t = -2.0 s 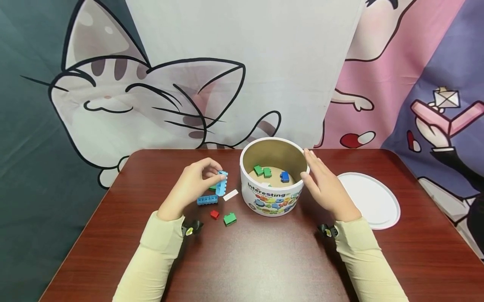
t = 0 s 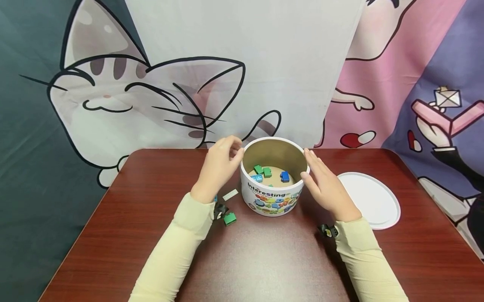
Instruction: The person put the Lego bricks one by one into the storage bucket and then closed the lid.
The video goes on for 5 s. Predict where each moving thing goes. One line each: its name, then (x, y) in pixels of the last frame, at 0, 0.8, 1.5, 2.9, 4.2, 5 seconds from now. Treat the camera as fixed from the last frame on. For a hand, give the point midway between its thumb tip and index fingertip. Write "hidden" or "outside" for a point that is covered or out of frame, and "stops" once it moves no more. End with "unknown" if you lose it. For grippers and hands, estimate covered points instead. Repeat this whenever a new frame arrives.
green brick: (212, 187) (212, 187) (212, 185) (219, 174) (235, 160) (269, 155)
left hand: (241, 147) (214, 170) (209, 184) (217, 176) (233, 162) (269, 156)

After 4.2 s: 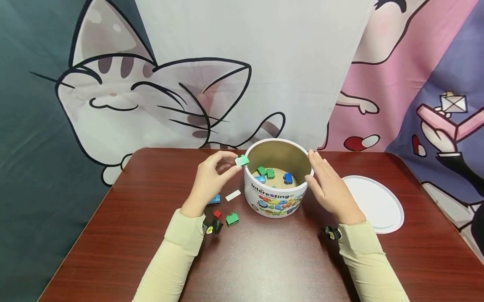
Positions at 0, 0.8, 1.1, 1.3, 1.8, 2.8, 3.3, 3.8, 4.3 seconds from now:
green brick: (242, 160) (276, 155) (282, 159) (275, 185) stops
left hand: (238, 163) (274, 157) (279, 160) (278, 156) (260, 151) (217, 188) (215, 198) stops

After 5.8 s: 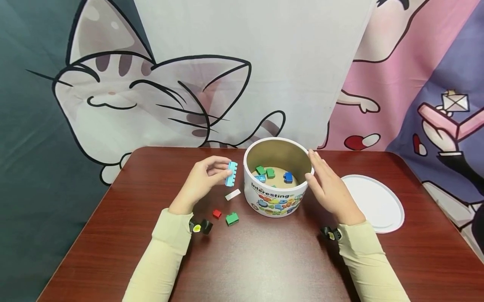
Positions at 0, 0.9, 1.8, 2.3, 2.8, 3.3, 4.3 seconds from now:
light blue long brick: (231, 174) (268, 151) (281, 177) stops
left hand: (231, 167) (266, 144) (277, 148) (258, 142) (235, 163) (232, 181) (232, 195)

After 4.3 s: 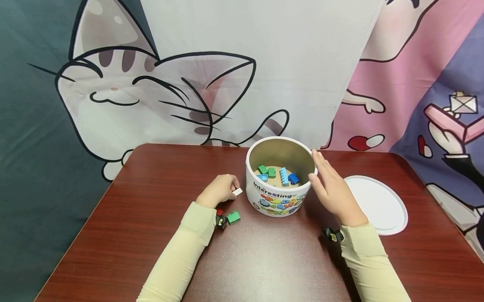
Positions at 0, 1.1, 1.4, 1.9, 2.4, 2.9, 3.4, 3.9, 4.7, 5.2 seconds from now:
white flat brick: (237, 192) (238, 182) (237, 176) (238, 166) (247, 161) (265, 151) (275, 156) (275, 181) stops
left hand: (234, 194) (234, 185) (236, 178) (237, 168) (246, 162) (264, 153) (276, 156) (270, 152) (234, 179) (220, 204)

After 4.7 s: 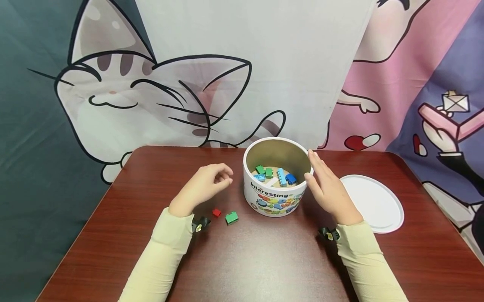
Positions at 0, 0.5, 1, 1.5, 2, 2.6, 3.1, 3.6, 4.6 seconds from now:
small red brick: (216, 212) (216, 212) (216, 212) (217, 211) (223, 200) (228, 188) (237, 178) (246, 167) (276, 174)
left hand: (231, 180) (218, 204) (212, 214) (212, 213) (219, 202) (226, 191) (235, 181) (247, 170) (271, 158)

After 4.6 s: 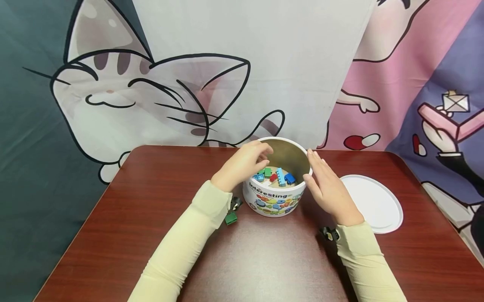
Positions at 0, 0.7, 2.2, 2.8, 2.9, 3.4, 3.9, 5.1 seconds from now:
green brick: (231, 218) (231, 218) (232, 217) (233, 215) (233, 215) (231, 205) (232, 186) (254, 155)
left hand: (270, 158) (247, 163) (232, 219) (231, 219) (231, 218) (229, 206) (231, 190) (253, 156)

